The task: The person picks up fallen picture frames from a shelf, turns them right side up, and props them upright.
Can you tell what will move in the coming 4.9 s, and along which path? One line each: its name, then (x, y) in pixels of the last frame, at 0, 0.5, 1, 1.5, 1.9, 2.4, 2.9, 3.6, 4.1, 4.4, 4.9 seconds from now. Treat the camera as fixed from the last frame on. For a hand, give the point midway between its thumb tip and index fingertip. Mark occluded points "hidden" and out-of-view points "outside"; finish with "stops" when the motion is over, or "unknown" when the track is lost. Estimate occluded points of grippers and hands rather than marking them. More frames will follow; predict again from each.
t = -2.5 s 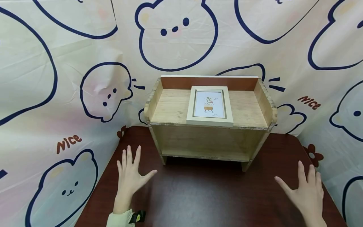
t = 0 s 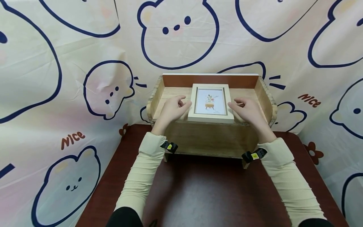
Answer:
cream picture frame with plant print: (210, 102) (211, 102) (210, 102) (210, 100) (211, 97) (211, 92) (212, 87) (213, 83) stops
left hand: (185, 100) (190, 101) (193, 107) (192, 104) (191, 98) (189, 95) (189, 92) (188, 89) stops
right hand: (229, 101) (224, 105) (222, 106) (222, 104) (222, 101) (225, 95) (227, 91) (229, 88) (231, 77) (235, 58) (234, 56)

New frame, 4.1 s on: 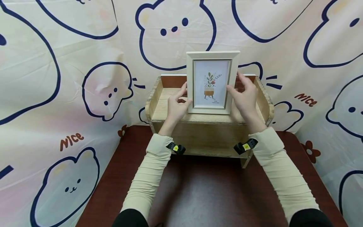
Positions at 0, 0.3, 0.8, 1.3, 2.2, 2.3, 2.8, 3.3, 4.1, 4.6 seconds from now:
left hand: (185, 90) (185, 91) (185, 91) (185, 90) (185, 78) (185, 79) (186, 80) (186, 81) (189, 82) (190, 84)
right hand: (228, 77) (232, 59) (230, 57) (231, 56) (231, 56) (231, 56) (224, 54) (220, 49) stops

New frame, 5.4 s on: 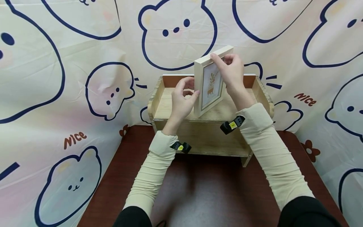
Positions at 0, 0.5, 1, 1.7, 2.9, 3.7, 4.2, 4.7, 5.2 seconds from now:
left hand: (194, 85) (197, 86) (201, 88) (205, 91) (201, 100) (200, 102) (192, 103) (183, 98) (180, 100)
right hand: (214, 56) (211, 55) (210, 56) (211, 55) (209, 55) (209, 55) (209, 55) (208, 55) (197, 56)

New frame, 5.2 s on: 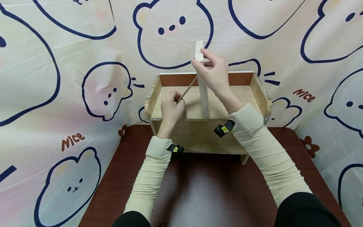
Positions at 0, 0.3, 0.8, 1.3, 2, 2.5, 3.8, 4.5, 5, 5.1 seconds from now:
cream picture frame with plant print: (202, 80) (199, 81) (195, 81) (194, 81) (194, 82) (193, 81) (198, 81) (201, 80) stops
left hand: (177, 99) (176, 100) (174, 102) (174, 103) (174, 90) (181, 71) (181, 69) stops
right hand: (193, 54) (186, 56) (178, 58) (175, 59) (180, 51) (182, 45) (187, 48) (196, 44) (197, 46) (198, 48)

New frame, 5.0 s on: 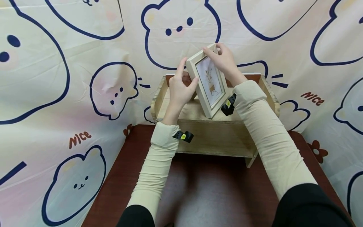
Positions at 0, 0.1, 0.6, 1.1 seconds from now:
right hand: (205, 47) (205, 49) (212, 57) (218, 59)

